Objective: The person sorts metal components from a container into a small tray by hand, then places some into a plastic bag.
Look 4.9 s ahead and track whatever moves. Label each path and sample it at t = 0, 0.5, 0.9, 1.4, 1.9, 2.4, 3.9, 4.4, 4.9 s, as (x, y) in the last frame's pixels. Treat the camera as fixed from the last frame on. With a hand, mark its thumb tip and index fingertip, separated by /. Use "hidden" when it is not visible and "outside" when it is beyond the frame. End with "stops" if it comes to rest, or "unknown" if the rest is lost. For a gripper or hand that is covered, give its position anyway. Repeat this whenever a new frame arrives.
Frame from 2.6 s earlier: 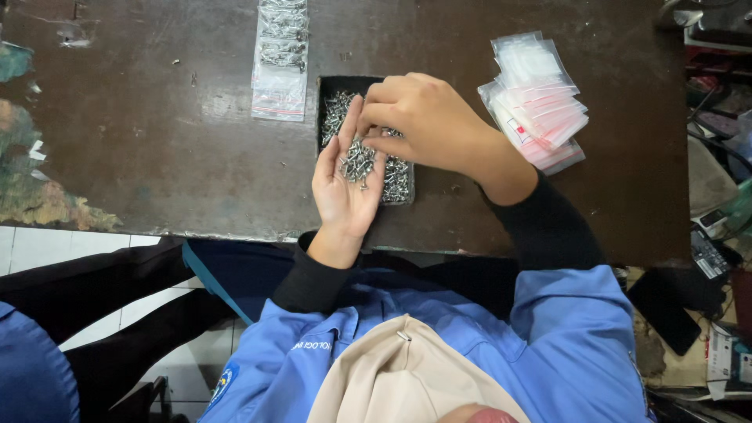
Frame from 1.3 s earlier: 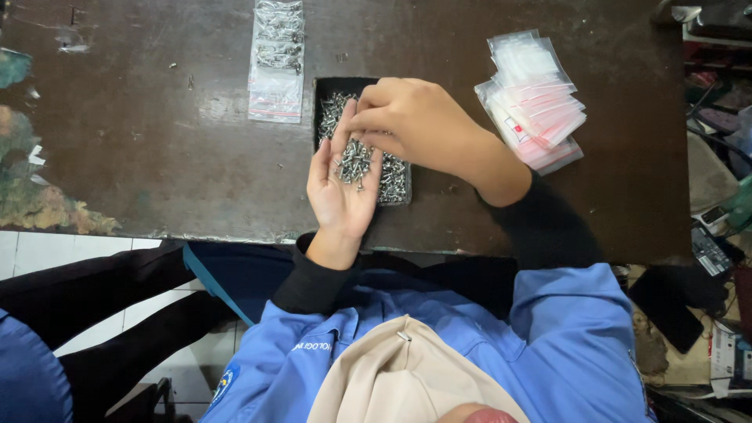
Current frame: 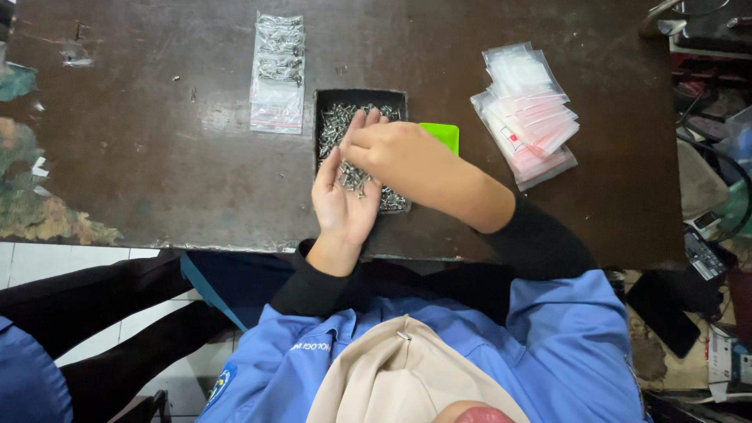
right hand: (361, 157)/(360, 158) (388, 130)/(384, 125) (430, 134)/(430, 121) (363, 171)/(364, 167) (358, 177)/(356, 170) (365, 166)/(363, 159) (364, 168)/(360, 171) (431, 115)/(434, 110) (436, 110)/(441, 114)

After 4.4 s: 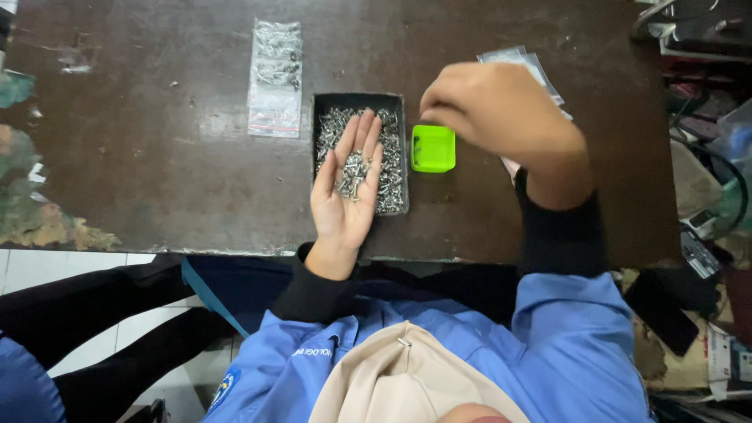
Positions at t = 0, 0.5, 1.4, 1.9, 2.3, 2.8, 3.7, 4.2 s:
right hand: (427, 116)/(430, 111) (432, 111)/(436, 115) (366, 167)/(368, 160) (373, 163)/(375, 151) (439, 123)/(446, 124) (447, 127)/(454, 129) (366, 146)/(369, 152) (440, 124)/(449, 128)

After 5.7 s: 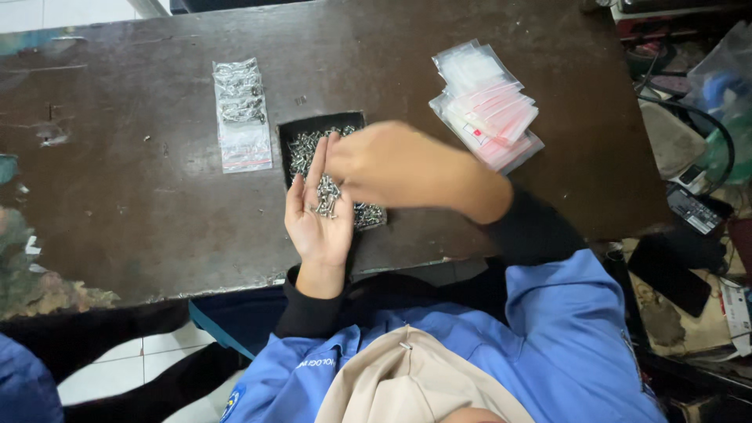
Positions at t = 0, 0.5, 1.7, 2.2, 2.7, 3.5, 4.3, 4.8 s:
right hand: (345, 187)/(344, 177) (403, 149)/(408, 143) (408, 132)/(411, 134) (378, 140)/(390, 135) (346, 175)/(344, 170) (350, 176)/(357, 174) (413, 145)/(419, 142) (358, 170)/(369, 164)

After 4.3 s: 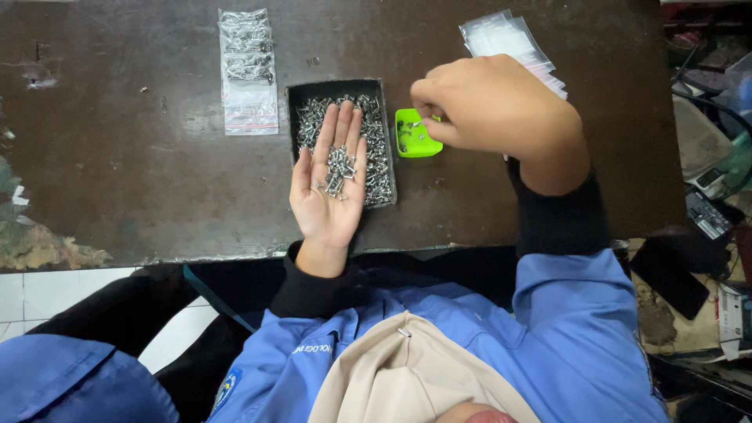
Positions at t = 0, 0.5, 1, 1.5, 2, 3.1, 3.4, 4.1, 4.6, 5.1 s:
right hand: (436, 122)/(442, 120) (375, 144)/(387, 139) (379, 151)/(391, 144) (431, 88)/(472, 94) (431, 101)/(441, 99) (378, 149)/(391, 138) (355, 164)/(360, 153) (363, 156)/(366, 146) (419, 122)/(417, 120) (424, 112)/(436, 107)

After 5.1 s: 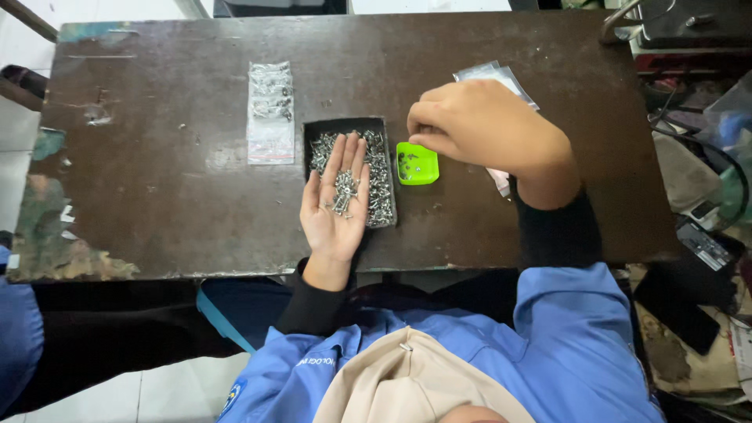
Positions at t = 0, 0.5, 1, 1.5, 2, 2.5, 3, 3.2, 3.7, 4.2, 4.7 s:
handful of small metal screws: (344, 192) (345, 193) (349, 190) (349, 201) (354, 195) (356, 194) stops
left hand: (316, 170)/(342, 138) (317, 172)/(344, 140) (319, 175)/(341, 140) (326, 175)/(349, 143) (330, 174)/(352, 140) (331, 173)/(358, 142) (331, 173)/(359, 144) (331, 173)/(358, 143) (331, 175)/(354, 145) (337, 173)/(364, 145) (337, 173)/(364, 143)
right hand: (414, 141)/(424, 137) (423, 149)/(433, 143) (370, 164)/(370, 159) (368, 194)/(362, 183) (369, 180)/(368, 184) (407, 140)/(406, 139) (401, 139)/(422, 130) (395, 137)/(409, 122) (367, 189)/(362, 177) (370, 172)/(375, 169) (412, 127)/(434, 123)

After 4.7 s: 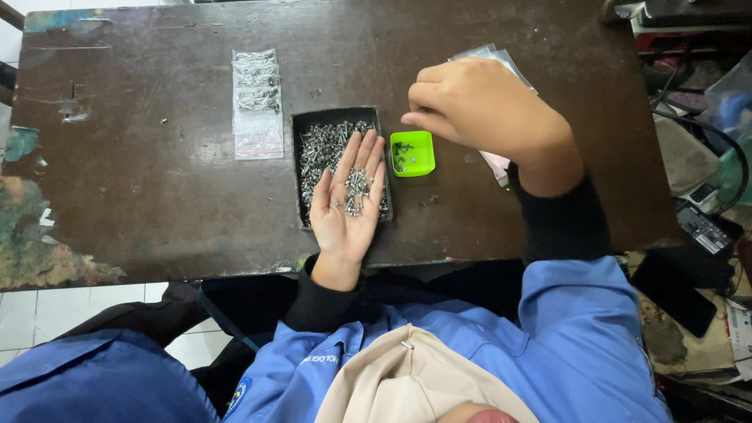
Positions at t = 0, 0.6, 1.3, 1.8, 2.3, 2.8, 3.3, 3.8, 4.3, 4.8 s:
right hand: (409, 118)/(432, 114) (370, 171)/(366, 162) (421, 133)/(406, 122) (401, 131)/(406, 123) (368, 174)/(364, 167) (401, 129)/(408, 124) (392, 149)/(404, 144) (364, 181)/(364, 172) (358, 170)/(357, 163) (382, 139)/(391, 131)

